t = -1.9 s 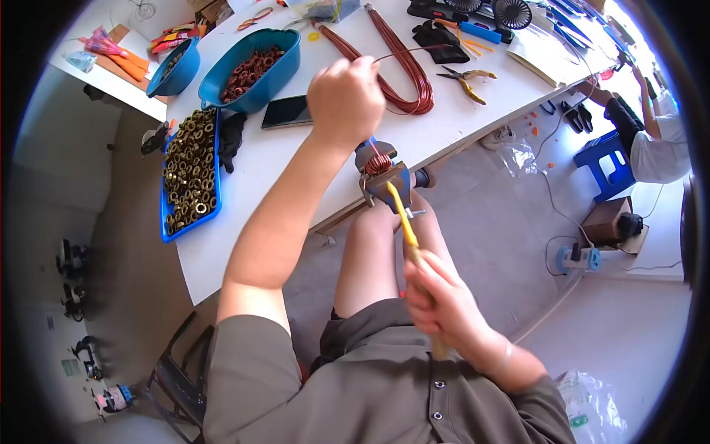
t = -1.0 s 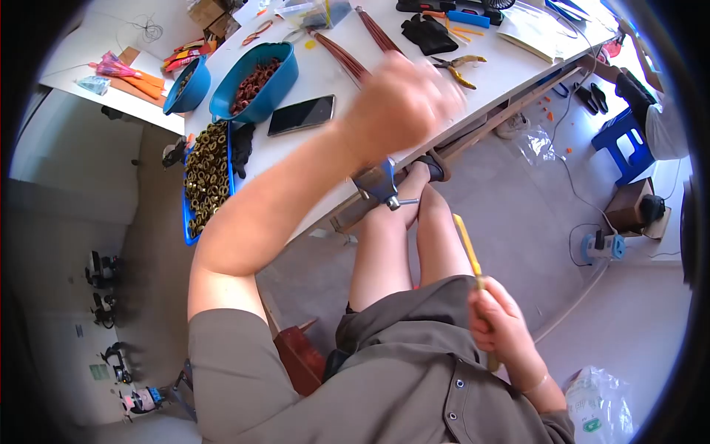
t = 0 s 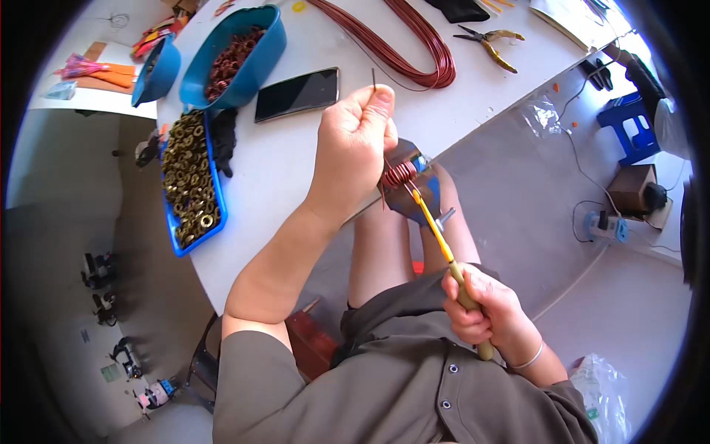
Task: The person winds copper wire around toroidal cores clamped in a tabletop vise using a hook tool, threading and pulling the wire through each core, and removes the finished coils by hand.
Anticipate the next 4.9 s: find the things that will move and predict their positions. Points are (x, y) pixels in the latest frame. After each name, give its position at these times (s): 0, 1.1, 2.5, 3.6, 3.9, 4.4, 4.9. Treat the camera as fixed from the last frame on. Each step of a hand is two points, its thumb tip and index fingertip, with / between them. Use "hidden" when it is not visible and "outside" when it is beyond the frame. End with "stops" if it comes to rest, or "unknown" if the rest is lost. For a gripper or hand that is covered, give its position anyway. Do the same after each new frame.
yellow hook tool with olive handle: (453, 266) (540, 321) (501, 326) (668, 319) (419, 311) (441, 287) (470, 294)
toroidal core wound with copper wire: (398, 174) (398, 174) hidden (408, 179) (408, 181) (407, 179) (378, 217)
left hand: (389, 90)/(392, 127) (431, 259)/(432, 254) (451, 213)/(460, 206) (399, 185)/(413, 170) (399, 187)/(416, 166) (393, 183)/(411, 170) (364, 216)/(374, 182)
right hand: (472, 272)/(455, 291) (543, 326)/(535, 334) (508, 324)/(497, 337) unknown

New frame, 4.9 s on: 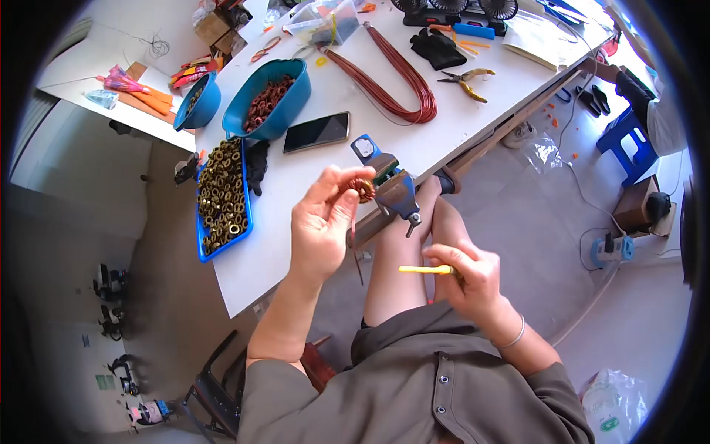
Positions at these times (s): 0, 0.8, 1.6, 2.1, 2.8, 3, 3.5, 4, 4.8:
yellow hook tool with olive handle: (446, 270) (487, 205) (454, 244) (457, 200) (444, 195) (420, 233) (421, 244) (434, 248) (438, 271)
toroidal core wound with copper wire: (361, 190) (408, 235) (377, 183) (410, 212) (381, 175) stops
metal vise handle: (412, 228) (412, 228) (412, 228) (412, 228) (412, 228) (417, 222) (393, 233) (397, 226) (407, 228)
left hand: (352, 192)/(359, 169) (405, 237)/(413, 232) (374, 193)/(370, 186) (407, 223)/(402, 210) (377, 181)/(371, 171) (378, 182)/(373, 170) (380, 183)/(372, 161) (368, 220)/(374, 231) (351, 181)/(352, 174)
right hand: (437, 263)/(431, 249) (451, 203)/(455, 210) (431, 231)/(425, 239) (432, 193)/(423, 205) (420, 188)/(428, 186) (414, 215)/(410, 230) (403, 240)/(404, 259) (423, 235)/(416, 259) (436, 280)/(429, 269)

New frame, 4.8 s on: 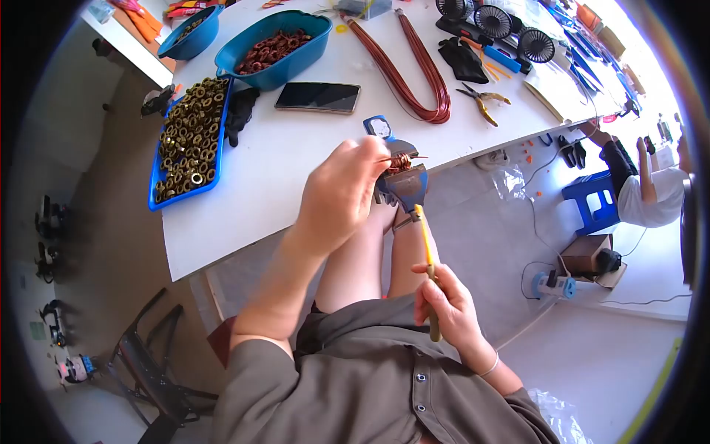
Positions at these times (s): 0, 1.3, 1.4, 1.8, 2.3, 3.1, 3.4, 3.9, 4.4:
yellow hook tool with olive handle: (430, 272) (440, 293) (418, 268) (426, 219) (496, 336) (497, 250) (393, 299) (411, 279) (466, 279)
toroidal core wound with copper wire: (398, 163) (398, 163) (398, 163) (398, 163) (398, 163) (394, 158) (395, 159) (396, 160) (384, 184)
left hand: (378, 160)/(383, 153) (407, 137)/(385, 117) (394, 127)/(387, 121) (386, 129)/(394, 116) (389, 173)/(384, 147) (396, 172)/(399, 139) (399, 172)/(400, 144) (396, 170)/(398, 144) (383, 200)/(365, 166)
right hand: (428, 281)/(419, 269) (433, 310)/(428, 301) (417, 278)/(407, 275) (422, 227)/(413, 227) (499, 339)/(489, 343) (481, 234)/(482, 242) (392, 295)/(388, 298) (419, 267)/(412, 278) (445, 266)/(443, 266)

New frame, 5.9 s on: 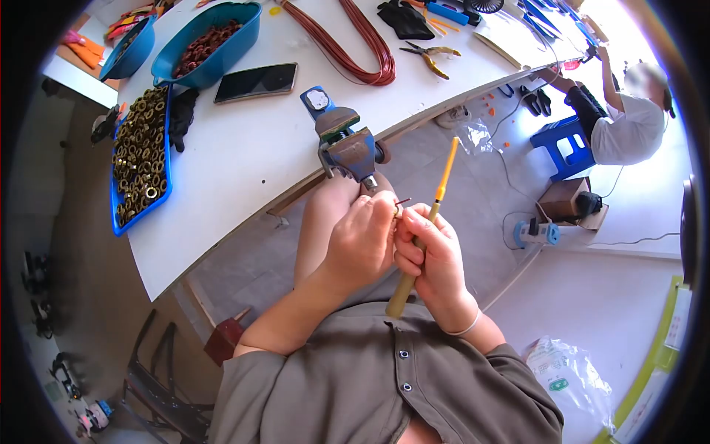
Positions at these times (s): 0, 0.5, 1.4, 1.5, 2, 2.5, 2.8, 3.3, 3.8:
yellow hook tool with olive handle: (429, 222) (437, 203) (451, 231) (444, 229) (378, 117) (367, 106) (350, 92) stops
left hand: (403, 211)/(393, 200) (406, 219)/(411, 210) (219, 37)/(198, 34) (233, 69)/(200, 62) (229, 185)/(217, 172) (224, 186)/(218, 176) (220, 184)/(219, 174) (227, 186)/(224, 180) (231, 190)/(228, 185)
right hand: (412, 211)/(410, 226) (415, 207)/(421, 203) (433, 228)/(430, 223) (430, 235)/(431, 209) (376, 124)/(357, 85) (377, 120)/(373, 92) outside (389, 292)/(326, 299) (279, 147)/(246, 139)

